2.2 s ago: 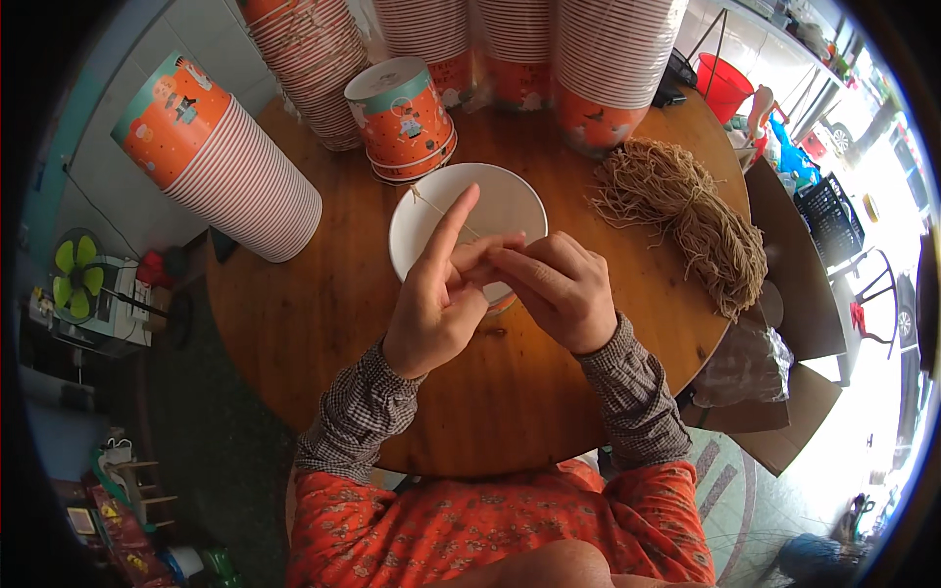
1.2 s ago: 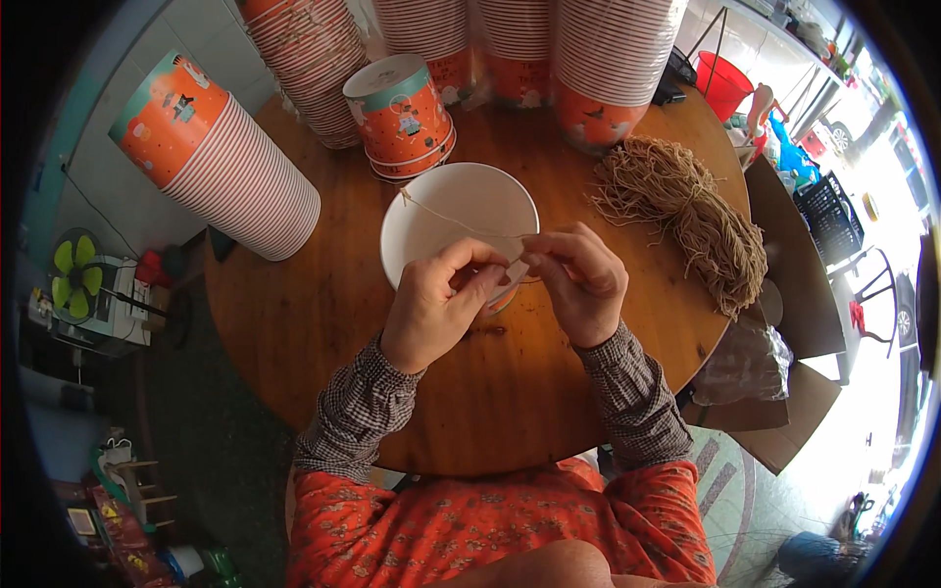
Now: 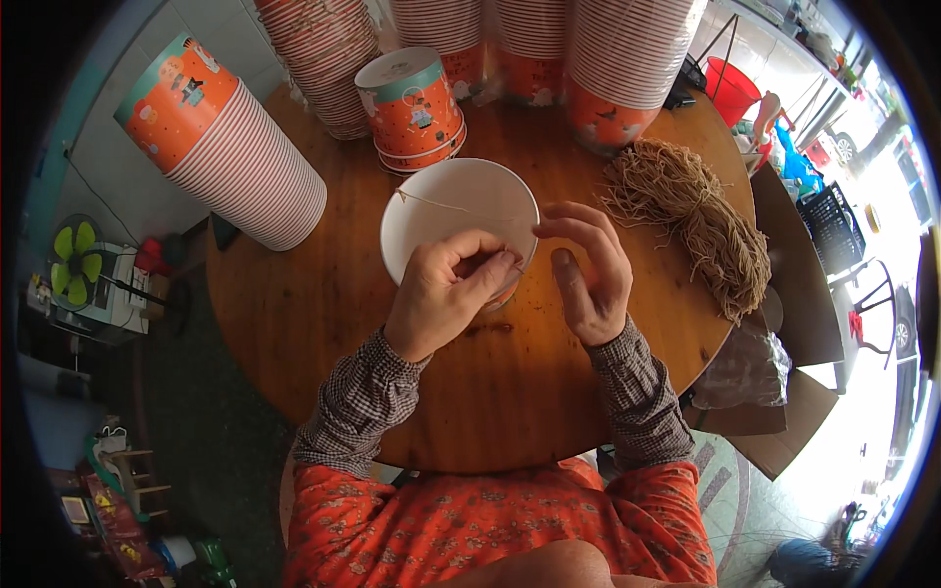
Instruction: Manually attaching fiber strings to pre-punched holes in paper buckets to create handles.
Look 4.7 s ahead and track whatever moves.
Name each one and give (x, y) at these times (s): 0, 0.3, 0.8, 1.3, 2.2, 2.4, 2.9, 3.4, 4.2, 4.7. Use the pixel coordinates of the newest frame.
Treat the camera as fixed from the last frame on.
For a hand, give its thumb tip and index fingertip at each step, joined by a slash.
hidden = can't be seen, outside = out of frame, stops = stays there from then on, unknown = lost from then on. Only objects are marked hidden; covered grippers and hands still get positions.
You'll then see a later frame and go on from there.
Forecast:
tan fiber string: (468, 210) (490, 234) (496, 233) (457, 230) (468, 222) (480, 223) (469, 228) (484, 226) (474, 225) (477, 232)
left hand: (510, 260)/(511, 259) (502, 253)/(510, 252) (508, 262)/(508, 253) (512, 260)/(515, 246) (506, 254)/(508, 254) (506, 252)/(515, 241) (519, 269)/(523, 248) (510, 262)/(521, 240) (511, 271)/(516, 256) (507, 279)/(513, 265)
right hand: (557, 258)/(543, 230) (528, 263)/(526, 251) (547, 251)/(550, 237) (532, 270)/(529, 256) (532, 277)/(529, 267) (535, 274)/(532, 263) (530, 265)/(532, 255) (526, 265)/(530, 259) (533, 252)/(528, 234) (526, 260)/(529, 245)

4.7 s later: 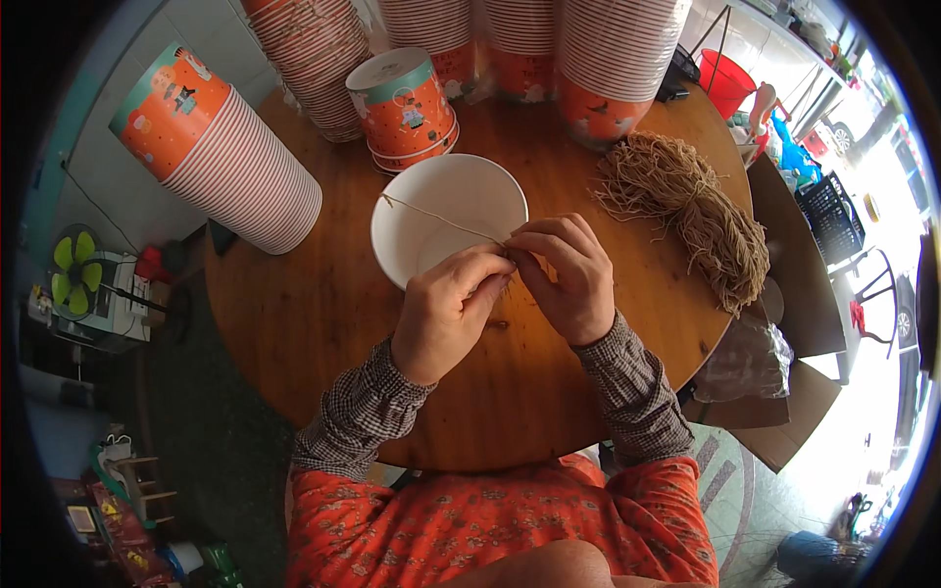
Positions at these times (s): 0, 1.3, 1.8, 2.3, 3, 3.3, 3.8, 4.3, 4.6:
right hand: (518, 256)/(521, 241) (519, 263)/(525, 248) (521, 270)/(523, 260) (518, 271)/(524, 262) (524, 264)/(525, 251) (522, 264)/(524, 246) (518, 269)/(522, 254) stops

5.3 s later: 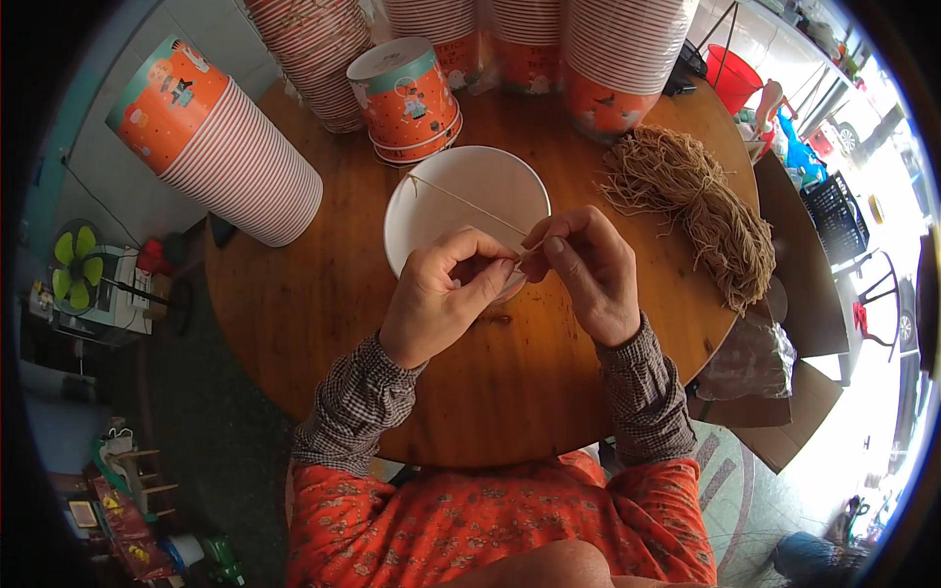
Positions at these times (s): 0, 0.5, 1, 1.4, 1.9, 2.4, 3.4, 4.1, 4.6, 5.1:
orange paper bucket: (468, 222) (475, 223) (466, 220) (471, 223) (471, 224) (473, 225) (504, 241) (506, 250) (521, 244) (518, 248)
tan fiber string: (494, 218) (506, 210) (491, 233) (499, 229) (506, 236) (503, 233) (547, 235) (553, 224) (568, 222) (569, 244)
left hand: (506, 267)/(510, 261) (504, 271)/(510, 266) (501, 269)/(509, 264) (507, 271)/(509, 268) (509, 269)/(510, 263) (512, 276)/(514, 273) (492, 273)/(495, 267) (500, 288)/(505, 276) (526, 287)/(526, 271) (504, 292)/(503, 284)
right hand: (546, 246)/(545, 239) (550, 242)/(549, 236) (542, 247)/(545, 241) (548, 242)/(551, 236) (557, 227)/(554, 217) (536, 271)/(524, 250) (547, 250)/(556, 241) (545, 263)/(547, 254) (551, 257)/(560, 248) (571, 249)/(577, 242)

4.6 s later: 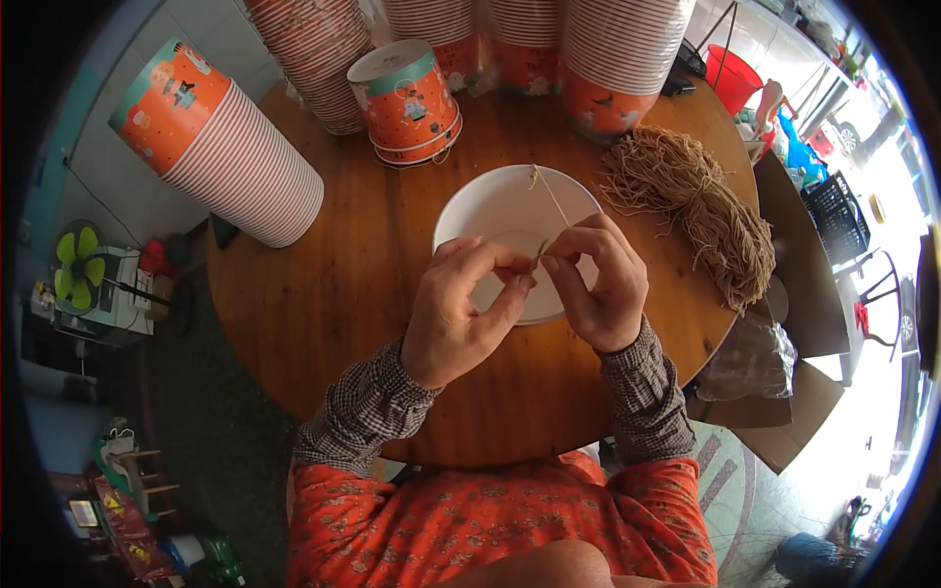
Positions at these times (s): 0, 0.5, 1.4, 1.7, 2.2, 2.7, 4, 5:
orange paper bucket: (518, 244) (516, 248) (493, 237) (496, 238) (464, 205) (494, 144) (399, 105) (403, 95)
orange paper bucket: (172, 106) (172, 106) (172, 106) (172, 106) (172, 106) (172, 106) (172, 106) (153, 53)
tan fiber string: (565, 222) (565, 244) (571, 173) (558, 227) (499, 185) (446, 153) (376, 172) (371, 176)
left hand: (523, 286)/(523, 271) (502, 292)/(500, 284) (473, 318)/(471, 315) (470, 323)/(464, 319) (413, 282)/(402, 280) (395, 272)/(376, 246) (437, 275)/(419, 248) (418, 255)/(403, 235)
right hand: (548, 257)/(556, 247) (568, 249)/(573, 242) (609, 200)/(601, 172) (580, 239)/(553, 211) (569, 218)/(561, 187) (539, 210)/(539, 204) (381, 62)/(380, 52) unknown

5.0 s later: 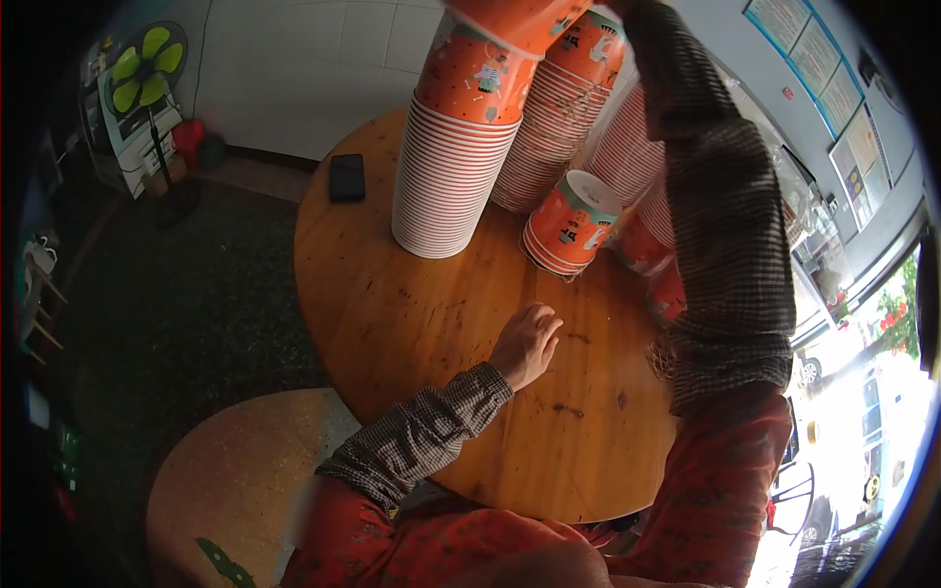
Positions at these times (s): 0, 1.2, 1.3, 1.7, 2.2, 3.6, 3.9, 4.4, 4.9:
orange paper bucket: (518, 15) (596, 319) stops
tan fiber string: hidden hidden hidden (661, 359) (664, 388) (664, 395) (670, 391) (661, 396) (664, 397)
left hand: (551, 340)/(558, 322) (599, 383)/(615, 368) (601, 375)/(620, 363) (600, 368)/(615, 361) (589, 410)/(597, 394) (587, 393)/(584, 395) (588, 378)/(587, 402) (593, 388)/(586, 404) (592, 393)/(590, 389)
right hand: outside (665, 356)/(667, 356) (669, 353)/(670, 352) (666, 349)/(667, 346) (608, 408)/(605, 403) (608, 391)/(605, 389) (625, 387)/(621, 389) (606, 391)/(603, 391) (605, 399)/(601, 394)

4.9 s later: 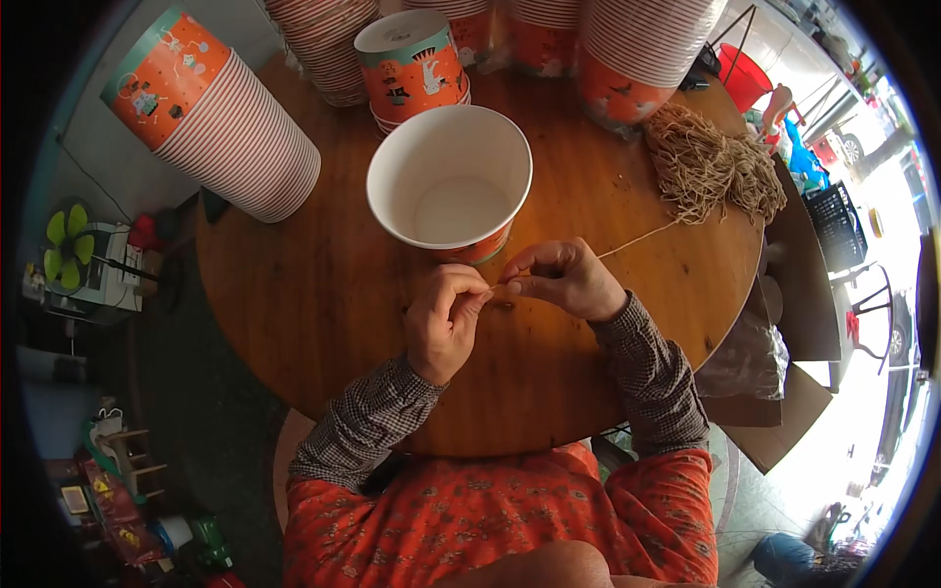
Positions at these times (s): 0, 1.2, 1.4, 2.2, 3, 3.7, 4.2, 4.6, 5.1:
orange paper bucket: (450, 182) (450, 182) (449, 181) (447, 201) (442, 200) (460, 206) (463, 202) (465, 181) (463, 175)
tan fiber string: (616, 250) (618, 263) (615, 268) (603, 270) (612, 265) (621, 265) stops
left hand: (487, 287)/(477, 284) (458, 270)/(456, 262) (445, 244)/(429, 215) (469, 256)/(469, 242) (470, 257)/(463, 247) (484, 260)/(471, 254) (503, 268)/(494, 263) (528, 380)/(506, 380) (505, 236)/(505, 211)
right hand: (511, 288)/(507, 281) (495, 284)/(495, 286) (491, 294)/(493, 286) (476, 339)/(467, 328) (480, 327)/(481, 320) (520, 260)/(518, 261) (516, 256)/(515, 260) (552, 221)/(544, 227) (542, 225)/(533, 229)

